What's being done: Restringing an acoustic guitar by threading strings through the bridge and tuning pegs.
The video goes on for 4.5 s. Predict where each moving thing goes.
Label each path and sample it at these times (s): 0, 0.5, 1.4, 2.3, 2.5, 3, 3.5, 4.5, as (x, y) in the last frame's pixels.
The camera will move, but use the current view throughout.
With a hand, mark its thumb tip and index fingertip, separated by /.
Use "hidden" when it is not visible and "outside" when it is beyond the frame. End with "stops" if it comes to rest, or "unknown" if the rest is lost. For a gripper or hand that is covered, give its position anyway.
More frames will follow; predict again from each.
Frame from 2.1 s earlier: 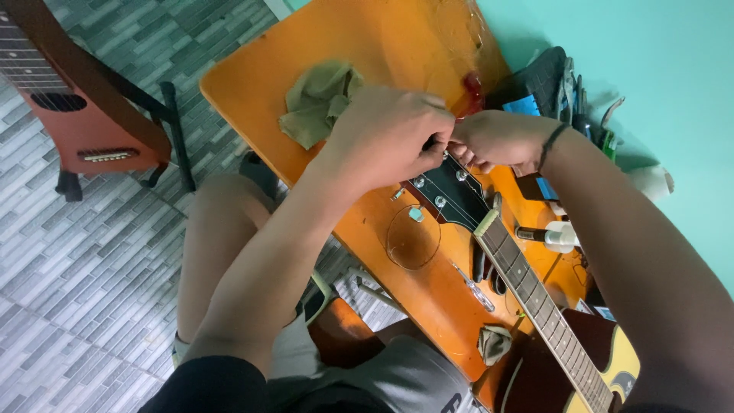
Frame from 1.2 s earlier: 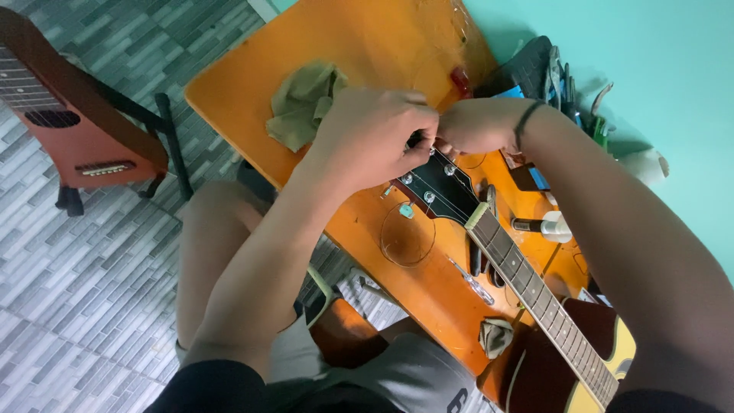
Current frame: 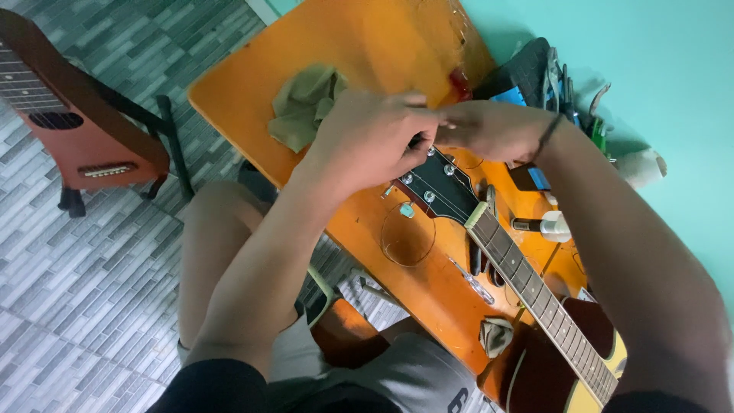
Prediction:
left hand: (423, 141)/(410, 151) (427, 141)/(411, 148) (424, 146)/(411, 151) (424, 144)/(411, 152) (427, 143)/(413, 151) (419, 140)/(415, 147) (423, 139)/(421, 145) (429, 132)/(432, 122)
right hand: (432, 140)/(431, 155) (437, 132)/(447, 155) (441, 152)/(439, 160) (430, 128)/(441, 158) (434, 142)/(422, 141) (500, 243)/(497, 216) (508, 255)/(503, 239) (511, 240)/(514, 235)

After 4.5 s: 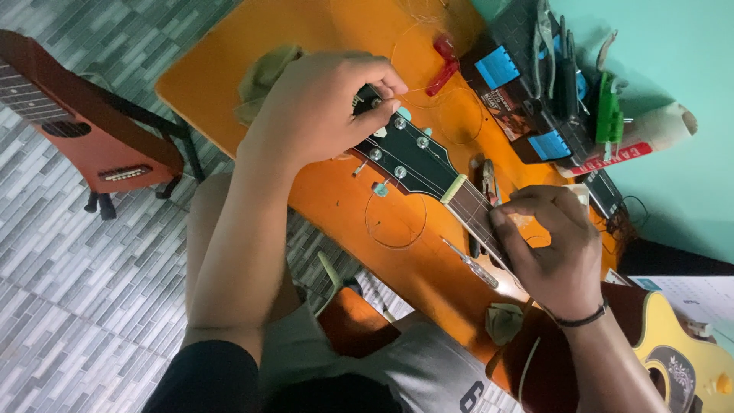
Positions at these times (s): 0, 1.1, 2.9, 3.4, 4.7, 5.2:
coiled guitar string: (396, 216) (396, 216) (396, 216) (396, 216) (420, 288) outside
left hand: (394, 103)/(398, 92) (411, 103)/(419, 110) outside (477, 358)/(487, 336) (401, 302)/(401, 298) outside
right hand: (501, 215)/(505, 210) (485, 216)/(492, 215) (506, 386)/(500, 371) (478, 367)/(508, 343) (445, 358)/(494, 342) outside

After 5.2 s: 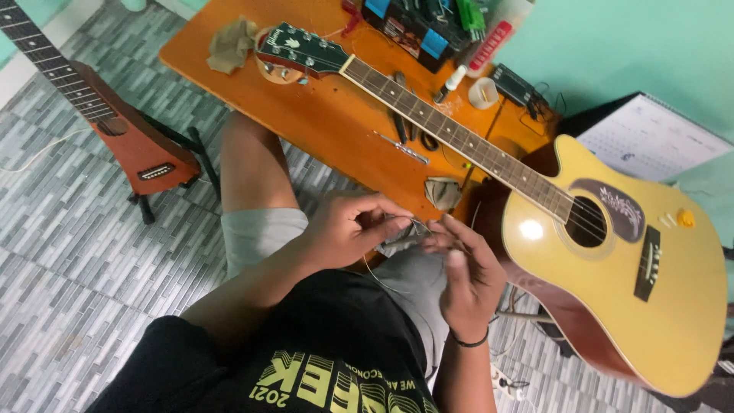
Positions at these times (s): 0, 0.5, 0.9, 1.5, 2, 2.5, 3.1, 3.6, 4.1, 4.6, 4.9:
coiled guitar string: (399, 252) (409, 283) (407, 276) (389, 263) (399, 264) (388, 281) (400, 263) (400, 265) (403, 269) (389, 276) (387, 272)
left hand: (403, 216)/(406, 210) (419, 243)/(428, 249) (414, 252)/(426, 246) (405, 256)/(409, 246) (394, 236)/(394, 234) (395, 269)/(396, 273) (393, 237)/(382, 257) (398, 267)/(402, 257) (389, 237)/(388, 244) (399, 263)/(393, 269) (390, 243)/(391, 244)
right hand: (449, 245)/(447, 219) (451, 254)/(427, 264) (454, 254)/(430, 267) (440, 249)/(421, 269) (431, 247)/(412, 261) (416, 258)/(403, 266) (392, 265)/(401, 252) (407, 267)/(413, 271) (439, 253)/(431, 250) (411, 253)/(400, 259) (411, 253)/(404, 258)

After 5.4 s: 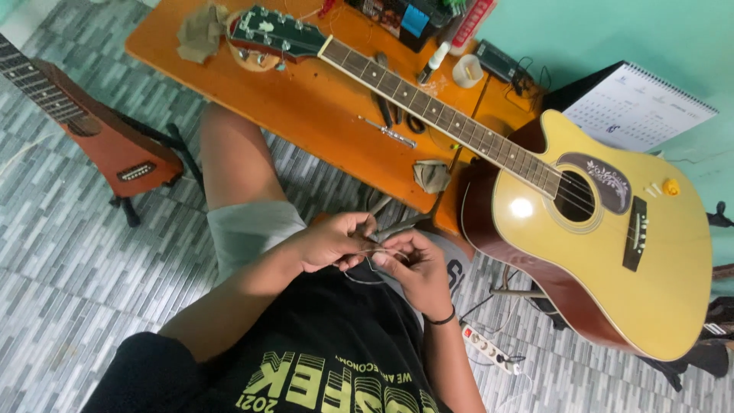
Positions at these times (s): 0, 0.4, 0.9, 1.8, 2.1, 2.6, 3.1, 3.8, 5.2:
coiled guitar string: (372, 263) (375, 263) (379, 254) (381, 250) (382, 243) (390, 250) (399, 254) (390, 252) (391, 246)
left hand: (380, 249)/(370, 241) (375, 259)/(379, 239) (364, 219)/(364, 228) (375, 253)/(371, 246) (373, 231)/(373, 225) (372, 242)/(390, 232) (382, 253)/(389, 242) (374, 243)/(376, 245) (385, 229)/(384, 220)
right hand: (374, 257)/(383, 245) (384, 259)/(392, 238) (393, 246)/(394, 245) (397, 234)/(397, 244) (407, 231)/(406, 238) (421, 228)/(414, 233) (429, 232)/(426, 239) (414, 227)/(412, 234) (401, 233)/(404, 233)

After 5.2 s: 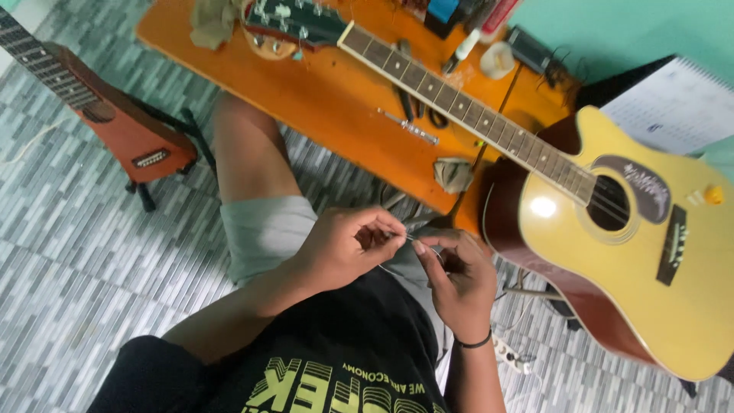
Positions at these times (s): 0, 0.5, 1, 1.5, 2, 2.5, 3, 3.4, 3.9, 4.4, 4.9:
coiled guitar string: (408, 257) (412, 257) (433, 225) (415, 243) (403, 257) (416, 260) (419, 265) (412, 270) (409, 282) (396, 252) (396, 255)
left hand: (403, 240)/(402, 230) (407, 251)/(401, 224) (423, 222)/(407, 194) (415, 218)/(408, 210) (405, 235)/(410, 273) (401, 257)/(411, 244) (413, 265)/(415, 252) (404, 277)/(409, 262) (407, 286)/(411, 283) (398, 223)/(414, 220) (417, 288)/(371, 259)
right hand: (420, 244)/(422, 243) (431, 257)/(440, 247) (438, 230)/(438, 219) (437, 235)/(437, 233) (428, 243)/(432, 244) (432, 246)/(430, 255) (414, 250)/(421, 254) (406, 261)/(432, 268) (393, 291)/(416, 279) (419, 244)/(417, 244) (424, 244)/(421, 246)

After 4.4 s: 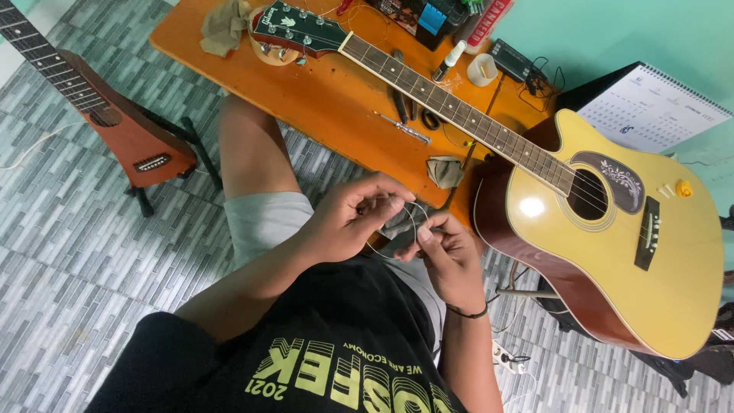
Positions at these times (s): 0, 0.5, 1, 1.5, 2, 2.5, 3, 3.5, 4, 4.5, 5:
coiled guitar string: (397, 231) (397, 234) (396, 229) (390, 228) (395, 227) (388, 232) (387, 231) (396, 243) (394, 272) (401, 263) (404, 246)
left hand: (400, 200)/(414, 198) (418, 256)/(376, 232) (414, 229)/(364, 218) (400, 212)/(355, 211) (398, 198)/(358, 211) (390, 200)/(364, 217) (397, 200)/(355, 221) (399, 209)/(374, 223) (399, 240)/(392, 264) (415, 228)/(393, 235) (396, 215)/(400, 210)
right hand: (418, 226)/(415, 227) (421, 228)/(419, 230) (409, 242)/(420, 246) (420, 239)/(415, 238) (430, 227)/(416, 215) (415, 224)/(403, 226) (414, 227)/(407, 230) (408, 226)/(407, 240) (414, 236)/(406, 244) (410, 227)/(406, 229) (426, 221)/(422, 222)

